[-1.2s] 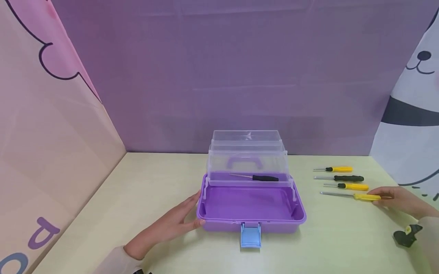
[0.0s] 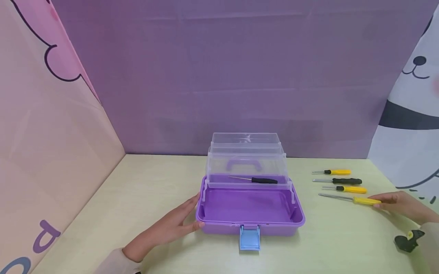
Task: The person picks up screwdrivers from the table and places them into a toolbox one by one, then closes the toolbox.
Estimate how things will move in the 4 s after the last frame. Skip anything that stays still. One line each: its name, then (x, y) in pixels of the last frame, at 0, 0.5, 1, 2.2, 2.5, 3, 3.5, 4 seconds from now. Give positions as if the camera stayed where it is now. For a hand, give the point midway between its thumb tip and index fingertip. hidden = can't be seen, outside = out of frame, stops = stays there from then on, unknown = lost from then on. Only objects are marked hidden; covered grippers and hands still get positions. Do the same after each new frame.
long yellow-handled screwdriver: (355, 199) (356, 200) (357, 199) (352, 189) (350, 184) (344, 181) (342, 181) (339, 179)
right hand: (360, 200) (361, 201) (363, 200) (359, 190) (356, 186) (350, 182) (347, 181) (345, 179)

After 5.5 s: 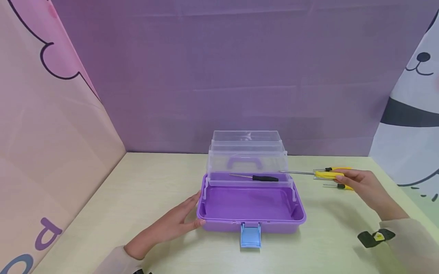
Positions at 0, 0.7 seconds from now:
long yellow-handled screwdriver: (316, 174) (305, 173)
right hand: (325, 174) (314, 171)

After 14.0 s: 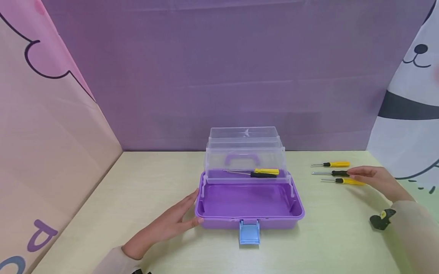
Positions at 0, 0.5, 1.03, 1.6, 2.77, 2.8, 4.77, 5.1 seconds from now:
right hand: (339, 173) (344, 175) (344, 178) (345, 180) (346, 184) stops

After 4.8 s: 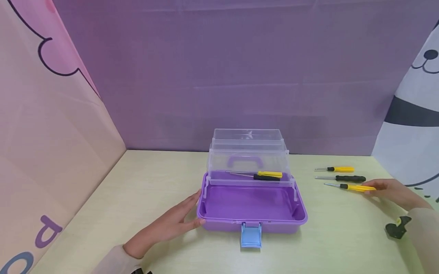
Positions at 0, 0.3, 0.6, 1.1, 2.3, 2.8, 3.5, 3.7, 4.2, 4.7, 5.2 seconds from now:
yellow screwdriver with black collar: (350, 187) (350, 187) (349, 186) (347, 184) (342, 179) (337, 177) (333, 174) (331, 174) (328, 170) (326, 166) (325, 163)
right hand: (351, 188) (352, 188) (352, 187) (351, 184) (346, 180) (340, 177) (336, 175) (336, 174) (332, 170) (328, 167) (328, 164)

